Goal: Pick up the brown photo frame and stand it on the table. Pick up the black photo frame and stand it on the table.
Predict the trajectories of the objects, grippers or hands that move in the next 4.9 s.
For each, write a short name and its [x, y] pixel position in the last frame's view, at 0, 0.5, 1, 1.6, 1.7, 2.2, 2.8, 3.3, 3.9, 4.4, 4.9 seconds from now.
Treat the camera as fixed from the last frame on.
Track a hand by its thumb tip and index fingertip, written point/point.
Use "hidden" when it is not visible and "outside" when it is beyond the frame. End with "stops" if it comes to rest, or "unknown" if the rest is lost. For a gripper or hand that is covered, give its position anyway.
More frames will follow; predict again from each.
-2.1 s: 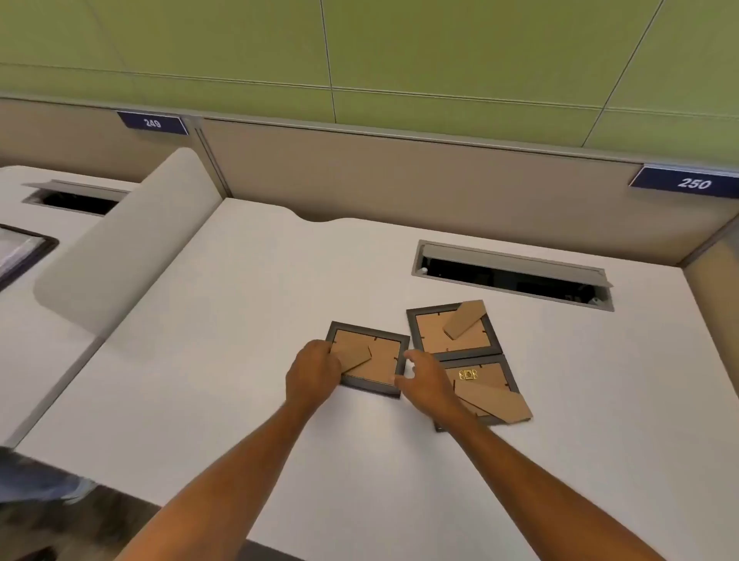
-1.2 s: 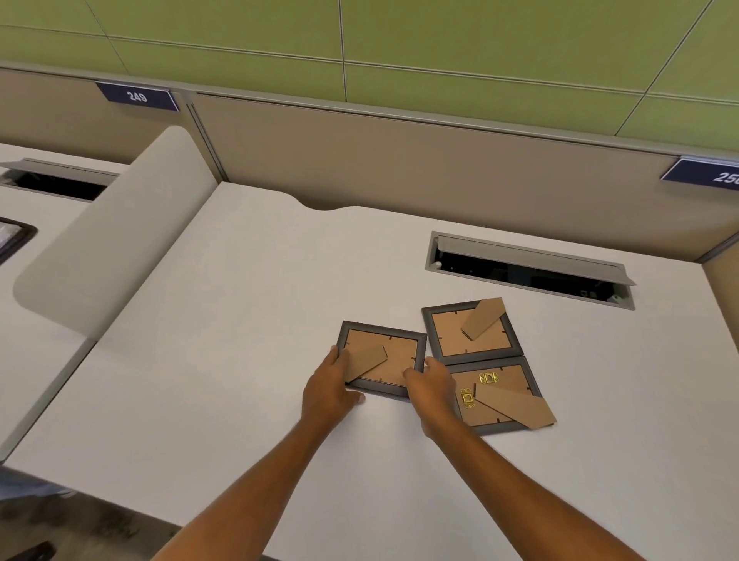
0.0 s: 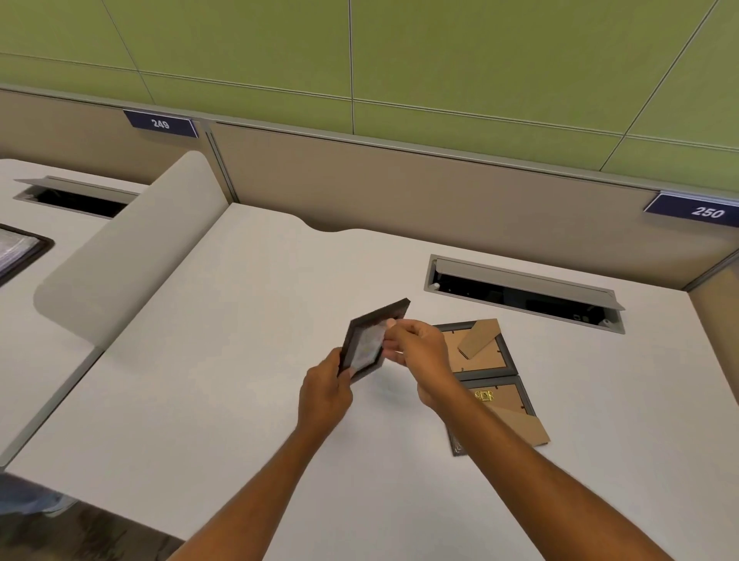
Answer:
brown photo frame with birthday picture: [372, 341] [375, 350] [371, 350] [362, 344] [362, 340] [355, 329] stops
left hand: [343, 371]/[347, 356] [354, 363]/[356, 347] [351, 359]/[347, 346] [345, 352]/[344, 335] [344, 349]/[345, 331] [335, 343]/[340, 325] [335, 347]/[341, 328] [334, 357]/[323, 336] [355, 394]/[354, 389] [441, 420]/[443, 411] [443, 422]/[443, 417]
right hand: [395, 321]/[391, 328] [396, 336]/[391, 348] [389, 341]/[386, 344] [379, 338]/[376, 339] [378, 335]/[374, 336] [399, 301]/[370, 315] [397, 308]/[370, 320] [406, 308]/[383, 330] [492, 339]/[471, 355] [527, 399]/[537, 401] [527, 412]/[534, 426]

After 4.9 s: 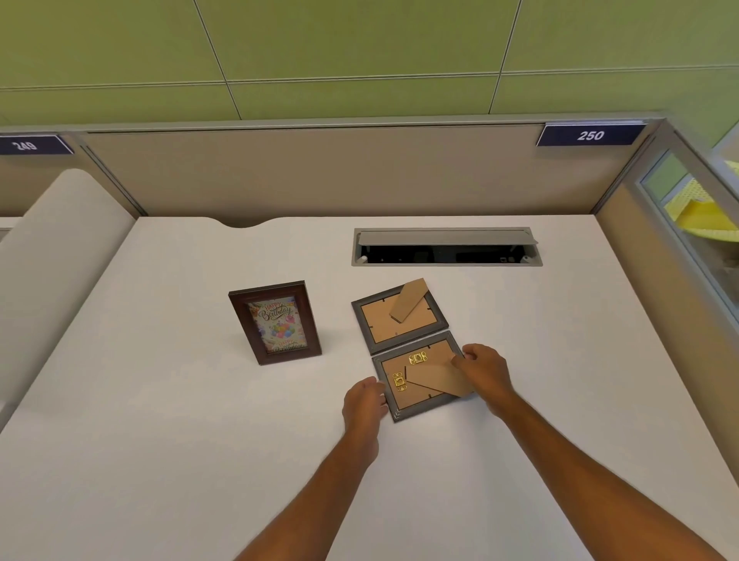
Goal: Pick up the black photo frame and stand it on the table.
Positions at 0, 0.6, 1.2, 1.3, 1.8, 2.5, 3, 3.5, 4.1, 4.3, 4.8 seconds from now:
black photo frame with flower picture: [424, 375] [416, 365] [394, 344] [393, 339] [386, 335] [384, 347] [361, 376] [307, 395] [201, 384] [190, 374] [191, 360]
left hand: [379, 388]/[380, 383] [377, 377]/[375, 380] [371, 334]/[381, 336] [365, 336]/[378, 331] [353, 337]/[369, 324] [342, 341]/[359, 331] [292, 339]/[338, 358] [235, 362]/[280, 375] [126, 369]/[166, 366] [121, 362]/[162, 361] [129, 346]/[169, 346]
right hand: [456, 359]/[465, 371] [439, 334]/[445, 323] [394, 387]/[393, 362] [394, 393]/[391, 369] [423, 340]/[430, 312] [411, 348]/[413, 327] [381, 366]/[378, 345] [327, 380]/[317, 362] [244, 390]/[227, 351] [234, 388]/[209, 347] [231, 379]/[225, 331]

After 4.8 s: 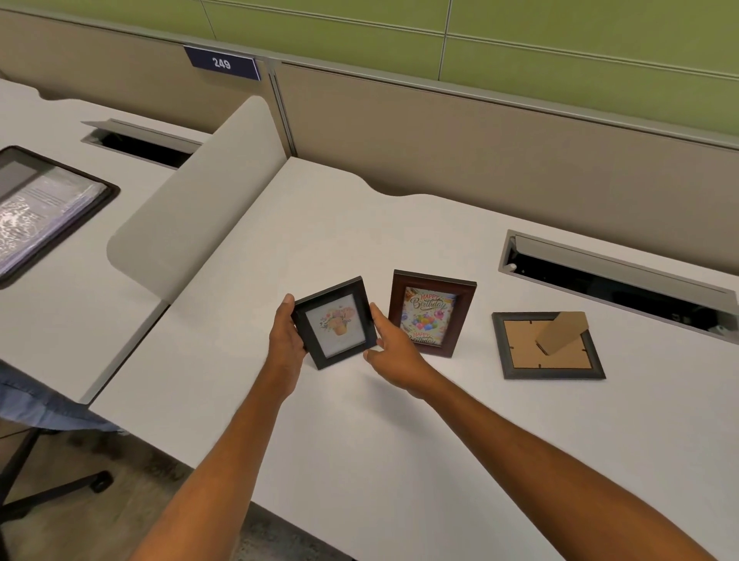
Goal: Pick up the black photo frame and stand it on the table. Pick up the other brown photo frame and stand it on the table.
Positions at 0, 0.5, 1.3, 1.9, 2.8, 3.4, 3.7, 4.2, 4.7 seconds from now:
brown photo frame with donut picture: [547, 345] [547, 345] [547, 345] [548, 346] [560, 351] [554, 364] [561, 369] [560, 379] [557, 387]
left hand: [295, 296]/[318, 302] [278, 308]/[302, 312] [469, 386]/[475, 387] [522, 363]/[505, 351] [531, 326]/[538, 363] [527, 356]/[540, 358] [528, 365]/[547, 363] [526, 367]/[539, 368] [519, 340]/[539, 354]
right hand: [369, 357]/[372, 305] [382, 370]/[385, 319] [546, 388]/[558, 356] [588, 366]/[604, 350] [591, 374]/[601, 355] [564, 442]/[571, 384] [607, 388]/[610, 367] [605, 386]/[604, 377] [591, 398]/[590, 384]

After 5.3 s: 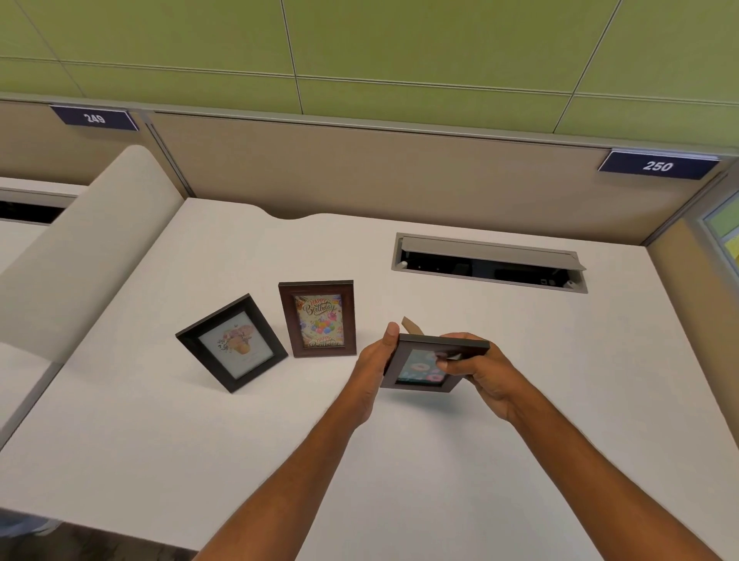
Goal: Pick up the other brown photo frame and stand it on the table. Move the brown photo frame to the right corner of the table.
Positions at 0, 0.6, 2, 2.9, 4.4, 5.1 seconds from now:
brown photo frame with donut picture: [426, 363] [417, 338] [418, 323] [420, 328] [509, 311] [632, 263]
left hand: [393, 322]/[418, 338] [394, 298]/[399, 310] [394, 312]/[384, 322] [349, 386]/[349, 391] [510, 285]/[517, 288] [662, 216]/[666, 236]
right hand: [439, 371]/[437, 347] [423, 341]/[423, 324] [433, 347]/[440, 321] [409, 390]/[408, 382] [587, 294]/[551, 300] [738, 239]/[691, 244]

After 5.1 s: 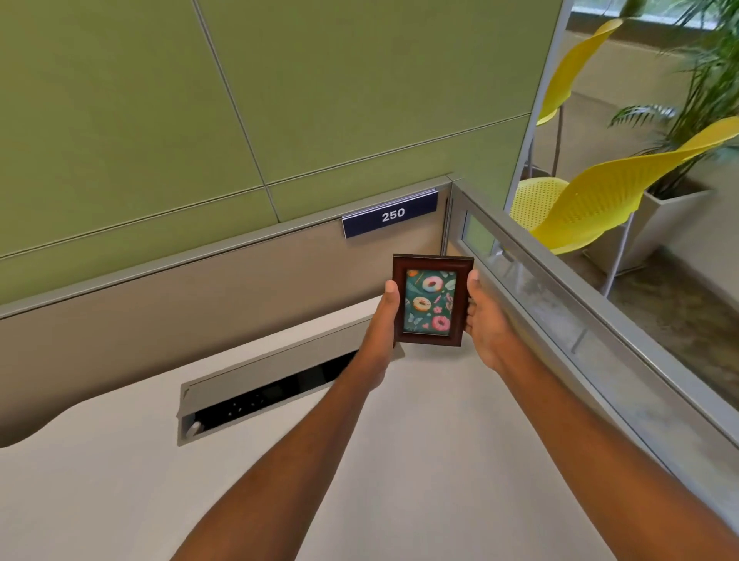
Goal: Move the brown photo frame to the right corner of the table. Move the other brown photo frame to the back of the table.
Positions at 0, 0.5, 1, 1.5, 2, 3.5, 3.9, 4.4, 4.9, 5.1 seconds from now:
brown photo frame with birthday picture: outside outside outside outside outside outside outside [55, 446] [97, 392] [107, 390]
brown photo frame with donut picture: [431, 301] [428, 281] [433, 287] [433, 294] stops
left hand: [391, 285]/[416, 291] [392, 262]/[417, 263] [397, 267]/[413, 269] [388, 300]/[388, 300] [272, 458]/[296, 437] outside outside outside [34, 414]/[38, 387] [45, 410]/[49, 386]
right hand: [470, 272]/[444, 286] [460, 250]/[445, 263] [462, 253]/[447, 267] [459, 288]/[462, 287] [349, 408]/[357, 397] outside [35, 529]/[42, 552] [53, 388]/[56, 417] [98, 335]/[102, 362] [111, 334]/[115, 359]

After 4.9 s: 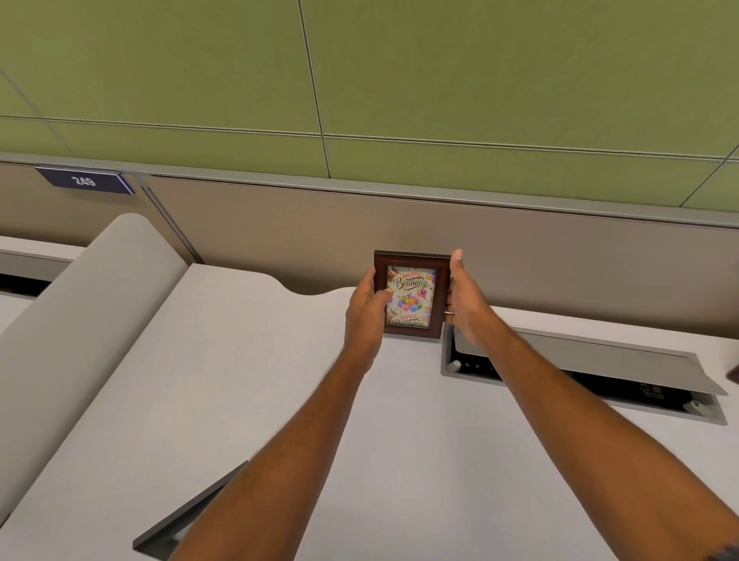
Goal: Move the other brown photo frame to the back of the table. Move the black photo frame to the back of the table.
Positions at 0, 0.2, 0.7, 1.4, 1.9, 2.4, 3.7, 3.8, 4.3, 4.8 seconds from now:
black photo frame with flower picture: [191, 523] [191, 523] [191, 523] [191, 523] [191, 523] [191, 523] [204, 378] [201, 357] [188, 283] [187, 275]
left hand: [384, 295]/[387, 271] [386, 294]/[390, 273] [388, 290]/[386, 275] [373, 329]/[374, 316] [175, 473]/[202, 513] outside/[146, 556] [126, 356]/[172, 358] [124, 330]/[167, 333] [122, 256]/[157, 263] [125, 259]/[156, 260]
right hand: [456, 250]/[425, 271] [457, 253]/[428, 273] [460, 262]/[429, 279] [501, 300]/[473, 312] [420, 389]/[390, 412] [273, 467]/[273, 472] [225, 317]/[218, 343] [218, 294]/[210, 320] [196, 231]/[195, 257] [192, 231]/[193, 253]

